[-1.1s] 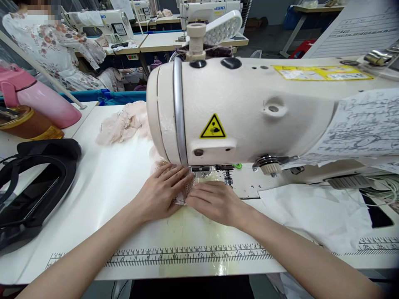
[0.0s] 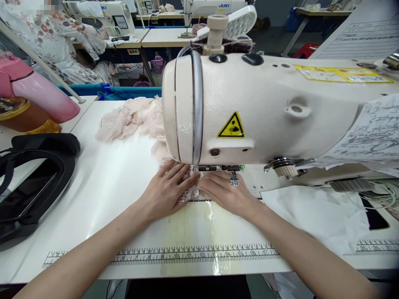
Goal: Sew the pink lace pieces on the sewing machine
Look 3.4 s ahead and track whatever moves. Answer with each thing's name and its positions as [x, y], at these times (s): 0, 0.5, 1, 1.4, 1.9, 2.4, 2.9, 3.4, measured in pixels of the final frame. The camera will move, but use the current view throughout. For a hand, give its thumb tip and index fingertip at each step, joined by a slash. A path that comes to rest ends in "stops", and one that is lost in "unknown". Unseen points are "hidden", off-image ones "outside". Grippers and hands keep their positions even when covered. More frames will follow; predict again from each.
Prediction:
pink lace piece: [189, 181] [184, 173] [183, 171] [181, 168] [178, 167] [177, 166] [176, 165] [176, 162]
left hand: [189, 192]/[198, 174] [182, 181]/[188, 180] [182, 180]/[187, 175] [191, 185]/[195, 173] [193, 186]/[196, 172] [192, 187]/[193, 173] [194, 186]/[193, 170] [194, 187]/[192, 169]
right hand: [206, 183]/[204, 186] [199, 186]/[194, 191] [200, 183]/[194, 186] [205, 177]/[200, 179] [206, 177]/[198, 169] [200, 183]/[198, 176] [198, 182]/[195, 171] [199, 181]/[197, 171]

